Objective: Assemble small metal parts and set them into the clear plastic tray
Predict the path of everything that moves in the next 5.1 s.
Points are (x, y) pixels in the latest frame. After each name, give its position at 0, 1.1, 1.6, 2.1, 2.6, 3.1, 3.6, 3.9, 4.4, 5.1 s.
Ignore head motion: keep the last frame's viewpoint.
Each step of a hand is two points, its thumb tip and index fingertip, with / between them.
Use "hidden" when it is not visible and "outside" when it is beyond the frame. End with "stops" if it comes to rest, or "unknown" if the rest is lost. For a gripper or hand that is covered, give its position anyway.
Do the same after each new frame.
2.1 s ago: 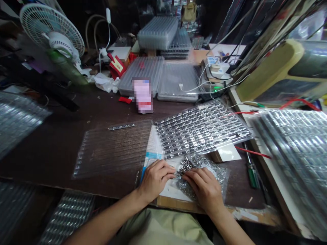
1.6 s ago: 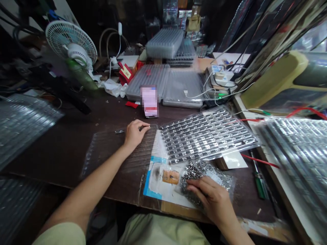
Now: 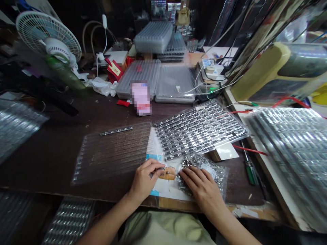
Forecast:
small metal part: (165, 169) (163, 166) (164, 166) (162, 165) (176, 173) (175, 173) (130, 127) hidden hidden hidden
small metal part: hidden hidden hidden hidden hidden hidden hidden hidden (146, 149) (169, 173)
left hand: (162, 169)/(165, 166) (161, 167)/(163, 166) (161, 168)/(164, 165) (161, 166)/(163, 164) (174, 175)/(177, 173) (172, 170)/(175, 170) (136, 126)/(137, 126) (157, 122)/(157, 123) (146, 147)/(150, 144) (168, 174)/(171, 172)
right hand: (190, 180)/(179, 172) (169, 173)/(169, 173) (169, 172)/(165, 168) (188, 179)/(180, 171) (189, 175)/(186, 173) (192, 174)/(185, 168) (167, 173)/(166, 173) (167, 172)/(164, 170) (190, 181)/(179, 172) (192, 174)/(184, 169)

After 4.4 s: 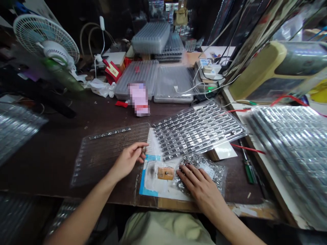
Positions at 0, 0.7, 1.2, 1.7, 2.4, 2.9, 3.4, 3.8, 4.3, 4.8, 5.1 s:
small metal part: (145, 149) (168, 173) (167, 173) (161, 167) (172, 172) (174, 174) (141, 126) (138, 126) hidden hidden hidden
small metal part: hidden hidden hidden hidden hidden hidden hidden hidden (146, 132) (159, 170) (166, 172)
left hand: (144, 148)/(148, 145) (166, 174)/(169, 172) (166, 174)/(169, 173) (159, 168)/(161, 166) (170, 172)/(173, 169) (173, 175)/(176, 173) (142, 129)/(144, 128) (142, 126)/(144, 125) (146, 133)/(148, 129) (160, 170)/(162, 168) (164, 173)/(167, 170)
right hand: (189, 181)/(177, 172) (190, 174)/(182, 169) (184, 174)/(180, 174) (166, 172)/(165, 172) (193, 180)/(184, 174) (188, 174)/(183, 171) (189, 174)/(182, 169) (172, 172)/(169, 173) (166, 172)/(163, 171) (193, 180)/(184, 170) (190, 176)/(184, 172)

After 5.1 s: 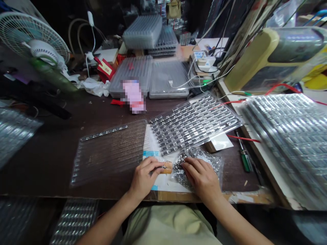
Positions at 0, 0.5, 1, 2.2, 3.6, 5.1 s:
small metal part: (164, 166) (167, 167) (160, 162) (172, 167) (139, 120) hidden
left hand: (163, 167)/(166, 164) (165, 168)/(168, 166) (158, 164)/(161, 163) (171, 167)/(173, 165) (141, 120)/(143, 119) (165, 167)/(169, 166)
right hand: (188, 168)/(183, 165) (188, 166)/(180, 162) (165, 166)/(163, 164) (186, 170)/(180, 168) (164, 167)/(162, 166) (184, 167)/(177, 166)

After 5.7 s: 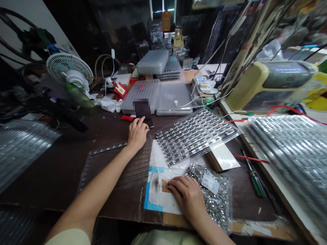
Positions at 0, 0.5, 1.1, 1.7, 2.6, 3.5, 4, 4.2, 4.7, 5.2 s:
small metal part: hidden hidden (148, 157) (154, 173) (178, 186) hidden hidden hidden hidden hidden
small metal part: hidden hidden hidden hidden hidden hidden (152, 163) (156, 173) (170, 184) (173, 186)
left hand: (148, 129)/(148, 128) (145, 122)/(146, 120) (146, 157)/(148, 157) (154, 173)/(157, 172) (178, 189)/(180, 188) (159, 131)/(159, 132) (153, 164)/(154, 160) (157, 176)/(157, 173) (168, 184)/(171, 182) (170, 185)/(173, 184)
right hand: (171, 184)/(169, 184) (171, 183)/(169, 184) (170, 185)/(170, 186) (178, 185)/(173, 177) (194, 188)/(188, 182) (170, 184)/(167, 184) (171, 185)/(169, 181) (190, 186)/(182, 176) (190, 184)/(188, 184) (187, 184)/(185, 186)

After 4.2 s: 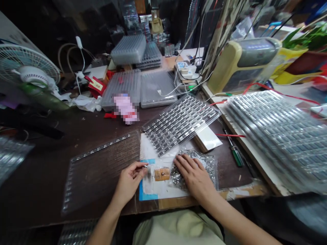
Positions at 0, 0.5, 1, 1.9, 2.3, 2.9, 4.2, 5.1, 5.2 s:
small metal part: (146, 166) (161, 173) (164, 174) (157, 171) (148, 172) (156, 170) (129, 134) hidden hidden
left hand: (147, 169)/(148, 165) (159, 173)/(162, 171) (162, 174)/(165, 173) (155, 171)/(158, 170) (147, 173)/(149, 172) (157, 171)/(159, 169) (134, 133)/(135, 132) (144, 169)/(145, 164) (148, 171)/(150, 167)
right hand: (181, 171)/(172, 163) (179, 169)/(178, 169) (176, 170)/(175, 171) (164, 173)/(164, 174) (166, 171)/(163, 165) (169, 169)/(168, 170) (161, 173)/(159, 174) (171, 168)/(166, 163) (173, 167)/(168, 163)

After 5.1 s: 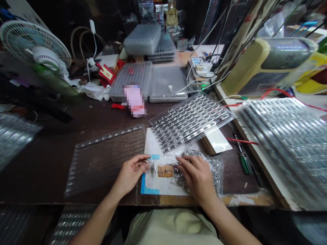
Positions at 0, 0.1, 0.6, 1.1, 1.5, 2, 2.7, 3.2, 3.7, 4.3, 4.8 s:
clear tray filled with metal parts: (191, 122) (191, 122) (191, 122) (191, 122) (191, 122) (191, 122) (191, 122) (191, 122) (191, 122) (190, 124) (195, 131)
small metal part: (148, 160) (153, 163) (165, 170) (168, 170) (159, 165) (159, 164) (173, 169) (140, 130) hidden hidden hidden
left hand: (149, 163)/(150, 158) (153, 166)/(155, 162) (165, 171)/(168, 168) (166, 171)/(169, 169) (157, 165)/(159, 163) (159, 164)/(161, 161) (172, 171)/(175, 170) (140, 134)/(141, 133) (151, 123)/(151, 123) (155, 122)/(155, 122) (156, 122)/(157, 123)
right hand: (177, 165)/(172, 160) (179, 165)/(174, 160) (177, 164)/(175, 166) (176, 167)/(174, 167) (164, 170)/(163, 170) (172, 164)/(173, 164) (180, 162)/(175, 159) (179, 163)/(175, 162) (183, 163)/(180, 164) (239, 112)/(235, 117) (247, 139)/(244, 138)

